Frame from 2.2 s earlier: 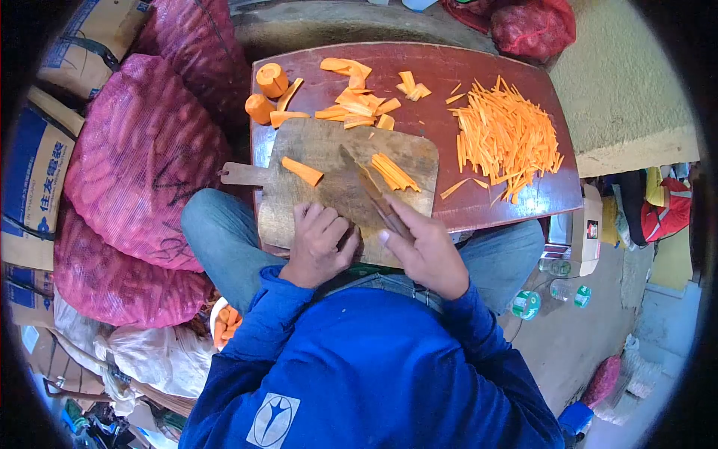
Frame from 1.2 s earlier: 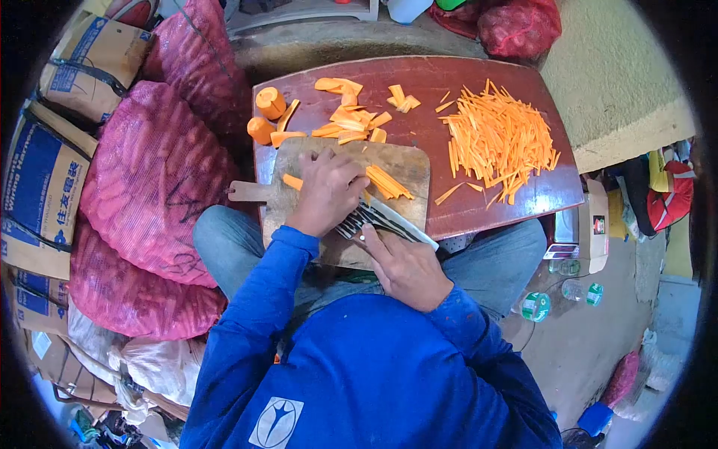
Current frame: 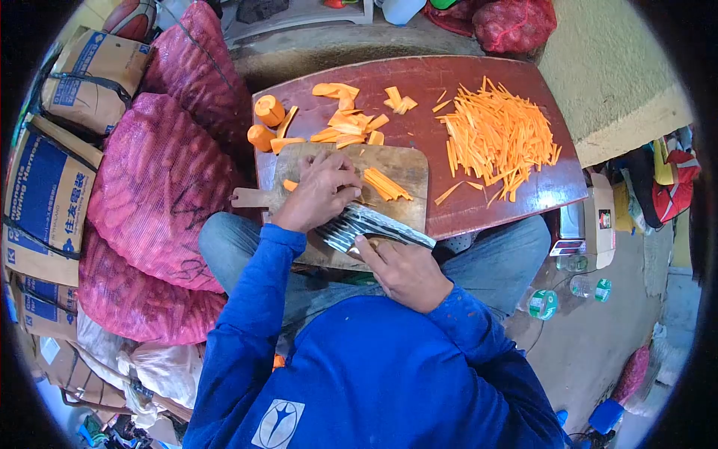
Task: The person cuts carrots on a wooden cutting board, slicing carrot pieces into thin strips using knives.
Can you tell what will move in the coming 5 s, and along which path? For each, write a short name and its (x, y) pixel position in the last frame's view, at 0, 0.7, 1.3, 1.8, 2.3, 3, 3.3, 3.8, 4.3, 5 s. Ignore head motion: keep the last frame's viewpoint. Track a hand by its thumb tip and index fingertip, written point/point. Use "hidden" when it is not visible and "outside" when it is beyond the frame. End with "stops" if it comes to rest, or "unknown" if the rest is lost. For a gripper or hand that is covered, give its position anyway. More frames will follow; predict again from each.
kitchen knife with patterned blade: (365, 229) (352, 232) (353, 213) (430, 168) (350, 202) (356, 213) (359, 219) (350, 205) (346, 204) (358, 220)
tapered carrot slab: (291, 185) (297, 184) (304, 192) (324, 203) hidden hidden hidden hidden hidden hidden
left hand: (355, 197)/(358, 191) (320, 178)/(322, 158) (315, 204)/(308, 180) (340, 222)/(338, 205) (347, 224)/(352, 206) stops
right hand: (379, 268)/(361, 238) (369, 274)/(364, 237) (373, 236)/(367, 217) (439, 196)/(438, 172) (366, 243)/(365, 208) (379, 257)/(374, 218) (380, 266)/(380, 225) (371, 247)/(368, 213) (365, 241)/(365, 211) (374, 253)/(372, 225)

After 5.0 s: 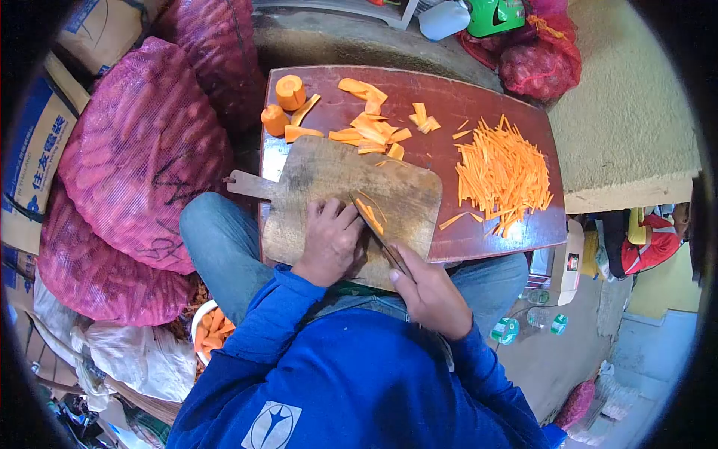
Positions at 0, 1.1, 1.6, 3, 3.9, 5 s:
kitchen knife with patterned blade: (379, 237) (372, 225) (369, 212) (359, 210) (365, 207) (403, 203)
few thin carrot strips: (369, 216) (369, 216) (369, 216) (369, 216) (369, 216) (386, 194)
left hand: (361, 235)/(367, 217) (356, 234)/(357, 219) (356, 233)/(358, 218) (356, 225)/(356, 212) (351, 222)/(351, 210) (352, 214)/(349, 211)
right hand: (392, 273)/(392, 245) (393, 268)/(388, 235) (388, 245)/(383, 215) (378, 248)/(375, 220) (379, 245)/(376, 217) (421, 225)/(411, 219)

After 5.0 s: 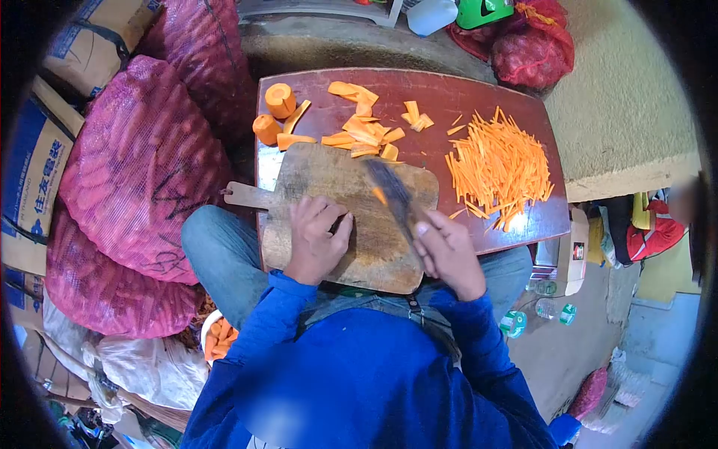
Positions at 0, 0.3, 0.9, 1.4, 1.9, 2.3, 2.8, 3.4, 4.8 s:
kitchen knife with patterned blade: (398, 204) (476, 185) (443, 201) (458, 187) (395, 219) stops
left hand: (348, 219)/(345, 216) (349, 220)/(346, 217) (403, 195)/(402, 190) (363, 222)/(362, 217) (351, 214)/(349, 209) (355, 216)/(353, 209) (368, 151)/(358, 121) (355, 133)/(349, 116) (340, 143)/(341, 128)
right hand: (417, 226)/(407, 220) (481, 209)/(473, 200) (460, 236)/(447, 217) (461, 223)/(450, 215) (398, 265)/(403, 239) (395, 264)/(400, 235) stops

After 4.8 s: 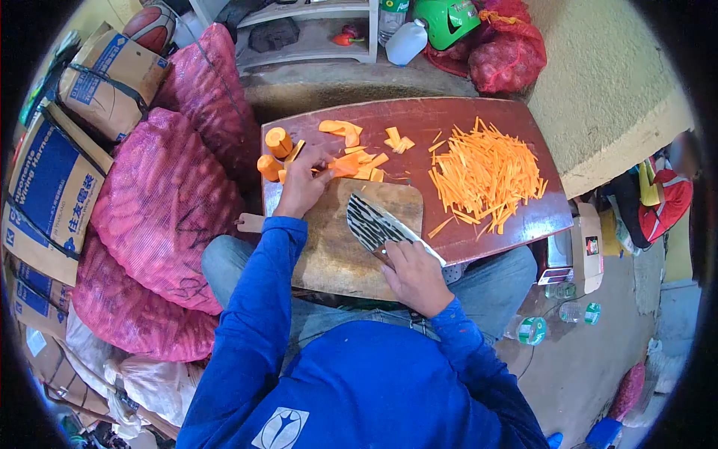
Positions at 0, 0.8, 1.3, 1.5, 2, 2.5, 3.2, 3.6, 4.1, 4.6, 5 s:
long thick carrot slab: (343, 166) (335, 193) (323, 198) (347, 250) (348, 245) stops
left hand: (331, 173)/(329, 160) (336, 215)/(336, 176) (333, 215)/(319, 183) (354, 272)/(344, 241) (359, 269)/(343, 234) (350, 256)/(338, 229) (339, 221)/(328, 198) (333, 220)/(322, 201) (383, 395)/(355, 388) (378, 361)/(367, 351) (340, 262)/(329, 230)

